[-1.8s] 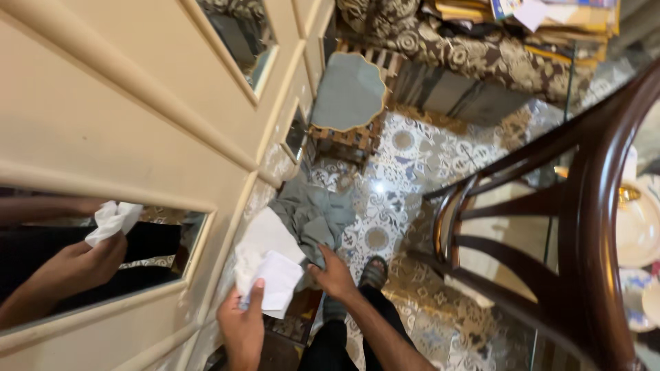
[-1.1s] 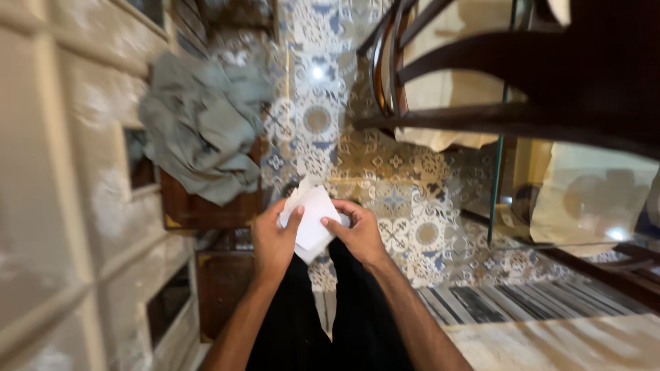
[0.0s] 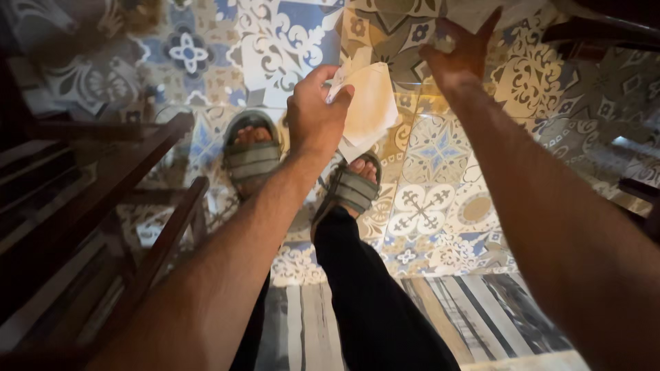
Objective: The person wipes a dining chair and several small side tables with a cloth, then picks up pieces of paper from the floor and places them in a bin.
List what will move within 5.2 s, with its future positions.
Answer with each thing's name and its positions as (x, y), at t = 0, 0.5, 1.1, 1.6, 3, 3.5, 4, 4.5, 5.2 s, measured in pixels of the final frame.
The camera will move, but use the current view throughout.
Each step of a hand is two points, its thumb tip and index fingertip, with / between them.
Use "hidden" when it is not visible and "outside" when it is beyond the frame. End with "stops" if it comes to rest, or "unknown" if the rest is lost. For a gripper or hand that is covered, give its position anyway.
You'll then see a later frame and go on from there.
white paper and tissue bunch: (364, 103) (329, 108) hidden hidden hidden hidden hidden hidden hidden
thin translucent paper scrap: (466, 19) (397, 74) hidden hidden hidden hidden hidden hidden hidden
left hand: (352, 87)/(341, 71) (310, 95)/(302, 76) unknown
right hand: (419, 55)/(438, 24) (403, 124)/(407, 105) unknown

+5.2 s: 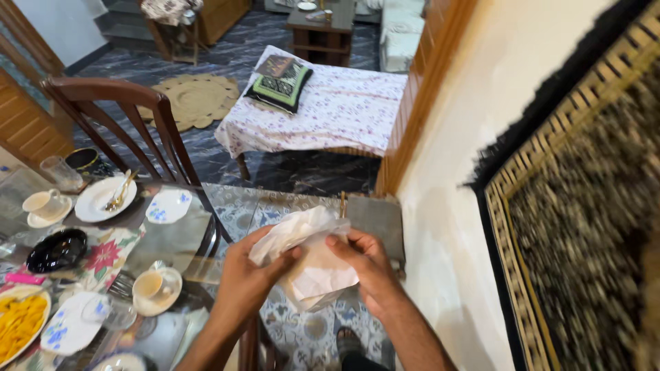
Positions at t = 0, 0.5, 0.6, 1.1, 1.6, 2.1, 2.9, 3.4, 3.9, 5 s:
white paper and tissue bunch: (307, 258) (273, 170) (264, 159) (258, 121) (268, 69) (223, 46) (110, 38) (55, 31) (17, 49) (62, 146)
left hand: (300, 252)/(298, 237) (266, 167)/(264, 167) (258, 158)/(255, 159) (253, 121)/(254, 124) (265, 75)/(265, 78) (216, 49)/(217, 54) (101, 37)/(104, 43) (48, 32)/(53, 38) (13, 54)/(16, 59) (75, 145)/(73, 154)
right hand: (333, 238)/(323, 236) (284, 154)/(277, 156) (274, 145)/(267, 147) (264, 107)/(262, 111) (271, 56)/(269, 60) (224, 36)/(222, 40) (111, 28)/(115, 34) (54, 20)/(56, 26) (21, 40)/(22, 47) (76, 138)/(79, 140)

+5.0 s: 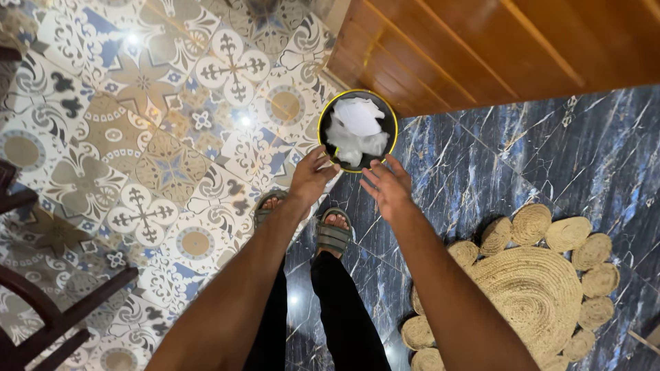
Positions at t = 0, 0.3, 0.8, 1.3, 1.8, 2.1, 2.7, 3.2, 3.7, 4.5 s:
left hand: (338, 168)/(325, 148) (318, 219)/(315, 192) unknown
right hand: (373, 166)/(384, 157) (375, 202)/(374, 185) unknown

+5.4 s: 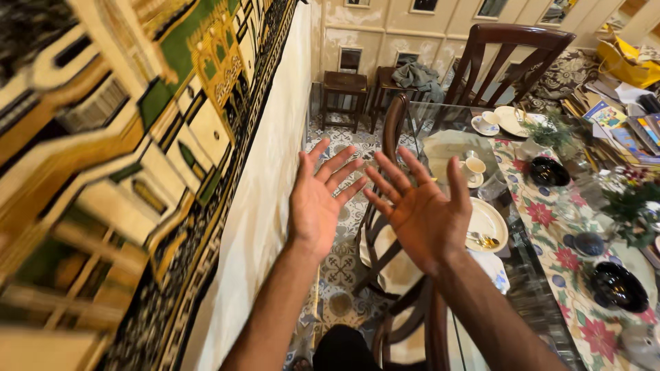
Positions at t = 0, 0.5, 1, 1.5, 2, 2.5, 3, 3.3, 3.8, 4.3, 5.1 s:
grey-green cloth: (417, 78) (417, 78) (417, 78) (417, 78) (417, 78) (417, 78) (417, 78) (422, 77) (424, 77) (417, 57) (382, 69)
left hand: (299, 154)/(329, 139) (333, 47)/(350, 48) (359, 8)/(372, 15) outside outside (415, 2)/(415, 7) (421, 39)/(420, 41) (422, 54)/(419, 53) (425, 53)/(426, 55) (434, 25)/(439, 27) (398, 21)/(419, 33)
right hand: (458, 161)/(397, 149) (441, 41)/(410, 52) (435, 9)/(414, 17) outside outside (451, 6)/(448, 19) (439, 39)/(440, 47) (431, 58)/(436, 66) (428, 50)/(433, 63) (429, 35)/(432, 41) (395, 41)/(397, 51)

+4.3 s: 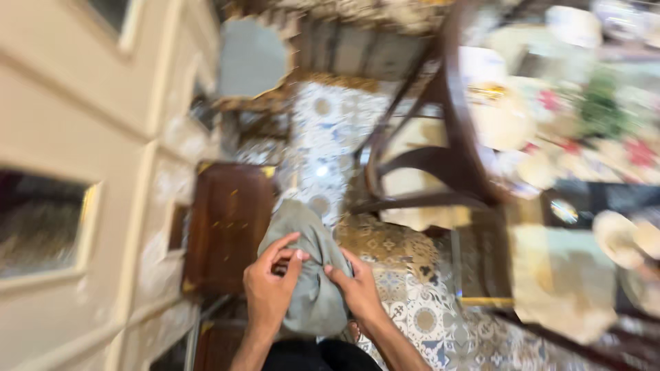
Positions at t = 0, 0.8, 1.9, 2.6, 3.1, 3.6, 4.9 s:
grey-green cloth: (307, 270) outside outside outside outside outside outside
left hand: (298, 256)/(296, 236) outside outside outside outside outside outside
right hand: (324, 270)/(321, 252) outside outside outside outside outside outside

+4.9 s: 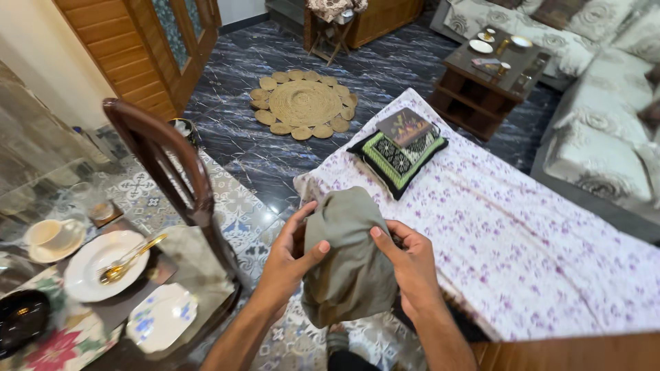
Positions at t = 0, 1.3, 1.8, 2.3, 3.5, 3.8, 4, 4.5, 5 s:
grey-green cloth: (346, 256) (279, 43) outside outside outside outside outside outside outside
left hand: (328, 245)/(316, 206) (276, 28)/(272, 25) outside outside outside outside outside outside outside
right hand: (373, 232)/(368, 229) (292, 23)/(290, 27) outside outside outside outside outside outside outside

